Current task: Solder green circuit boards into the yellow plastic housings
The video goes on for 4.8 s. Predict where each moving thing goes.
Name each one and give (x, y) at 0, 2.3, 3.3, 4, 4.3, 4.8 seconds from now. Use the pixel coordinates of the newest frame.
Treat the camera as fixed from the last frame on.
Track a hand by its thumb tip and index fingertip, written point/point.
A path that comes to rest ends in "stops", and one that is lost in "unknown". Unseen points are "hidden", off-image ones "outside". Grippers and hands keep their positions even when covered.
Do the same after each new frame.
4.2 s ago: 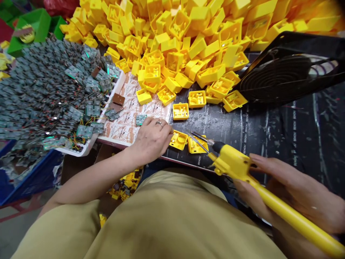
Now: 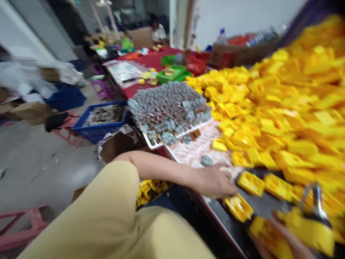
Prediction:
yellow soldering gun: hidden hidden (294, 227) (286, 214) (291, 218) (332, 252)
yellow plastic housing: (239, 207) (250, 205) (236, 197) stops
yellow plastic housing: (264, 232) (264, 232) (256, 212) (246, 202) stops
green circuit board: (207, 160) (207, 160) (214, 159) (210, 162) (210, 161) hidden
left hand: (226, 196)/(221, 195) (237, 194)/(227, 188) (215, 164)/(215, 164) (220, 157)/(220, 161) (221, 158)/(219, 160) (237, 184)/(234, 185)

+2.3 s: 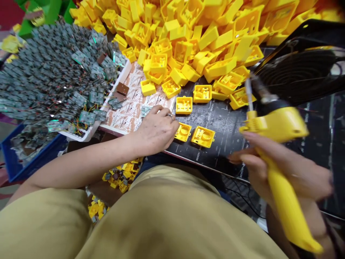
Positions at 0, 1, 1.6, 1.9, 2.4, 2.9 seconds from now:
yellow soldering gun: hidden (211, 125) (204, 120) (206, 121) (228, 129) (262, 141)
yellow plastic housing: (183, 132) (163, 137) stops
yellow plastic housing: (203, 137) (193, 132) (184, 130) stops
left hand: (175, 129)/(168, 130) (153, 115)/(154, 115) (149, 106)/(153, 110) (150, 107)/(150, 109) (172, 120)/(172, 123) (174, 120)/(174, 122)

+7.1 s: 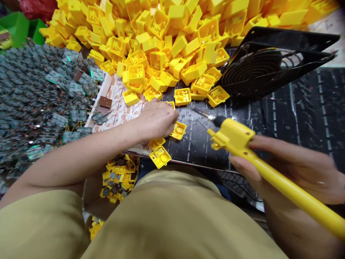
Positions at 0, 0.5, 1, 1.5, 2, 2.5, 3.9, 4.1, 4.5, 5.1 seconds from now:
yellow soldering gun: (247, 150) (217, 127) (230, 146) (242, 144) (227, 140) (216, 133) (195, 126) (197, 125) (198, 124) (197, 122)
yellow plastic housing: (170, 106) (170, 106) (170, 106) (196, 141) (201, 143) (190, 139) (188, 140) (187, 140) (187, 138) (183, 139)
yellow plastic housing: (183, 96) (183, 96) (183, 96) (183, 96) (174, 129) (166, 136) (175, 135) (173, 136) stops
yellow plastic housing: (130, 98) (130, 98) (130, 98) (130, 98) (130, 98) (130, 98) (156, 134) stops
left hand: (169, 123)/(167, 124) (176, 164)/(184, 135) unknown
right hand: (228, 157)/(250, 138) (200, 140)/(199, 132) (202, 155)/(204, 151) (206, 156)/(216, 150) (202, 152)/(206, 141) (192, 147)/(194, 132) (177, 144)/(174, 129) (176, 147)/(176, 127) (179, 140)/(180, 125) (180, 135)/(181, 120)

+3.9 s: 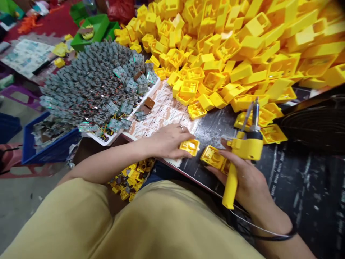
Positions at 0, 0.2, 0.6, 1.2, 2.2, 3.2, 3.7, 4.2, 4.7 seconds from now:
yellow soldering gun: (241, 157) (246, 157) (247, 156) (246, 153) (253, 159) (273, 209) (237, 191) (247, 192) (254, 189)
green circuit board: hidden hidden hidden (126, 64) hidden hidden hidden hidden (176, 150)
left hand: (193, 158)/(193, 139) (171, 127)/(177, 112) (146, 112)/(150, 110) (136, 66)/(133, 63) (159, 149)/(159, 155) (184, 141)/(183, 143) (184, 141)/(183, 142) (186, 140)/(183, 142) (182, 142)/(183, 141)
right hand: (209, 165)/(215, 151) (207, 168)/(220, 150) (213, 162)/(224, 149) (216, 158)/(228, 145) (211, 164)/(229, 149) (263, 202)/(273, 177) (226, 185)/(233, 190) (249, 198)/(247, 196) (244, 188)/(262, 170)

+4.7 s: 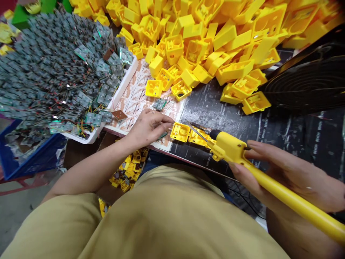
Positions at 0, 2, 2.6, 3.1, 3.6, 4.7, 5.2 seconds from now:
yellow soldering gun: (241, 160) (263, 142) (221, 130) (242, 139) (272, 151) hidden hidden
yellow plastic housing: hidden (220, 143) (207, 139) (213, 143) stops
yellow plastic housing: (180, 132) (180, 133) (170, 130) (170, 130) (174, 131) (182, 132) (182, 131)
green circuit board: (161, 135) hidden (154, 138) stops
green circuit board: (159, 104) (159, 104) (154, 89) (149, 101) (145, 111) stops
left hand: (170, 126)/(171, 125) (169, 127)/(169, 124) (160, 75)/(158, 79) (164, 113)/(166, 103) (165, 131)/(167, 135) (169, 135)/(169, 136) (169, 134)/(169, 136)
right hand: (232, 160)/(249, 140) (233, 151)/(230, 143) (201, 147)/(206, 132) unknown

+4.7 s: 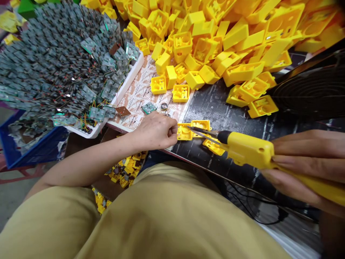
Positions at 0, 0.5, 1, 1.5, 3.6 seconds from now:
yellow soldering gun: hidden hidden (272, 147) (267, 141) (308, 162)
yellow plastic housing: (215, 146) (215, 146) (215, 146) (234, 145) (216, 143)
yellow plastic housing: (201, 128) (201, 128) (201, 128) (203, 145) (195, 140)
yellow plastic housing: (184, 132) (185, 131) (184, 131) hidden (177, 135)
left hand: (171, 134)/(171, 135) (171, 133)/(171, 135) (171, 134)/(171, 135) (199, 145)/(218, 130) (180, 123)/(180, 123)

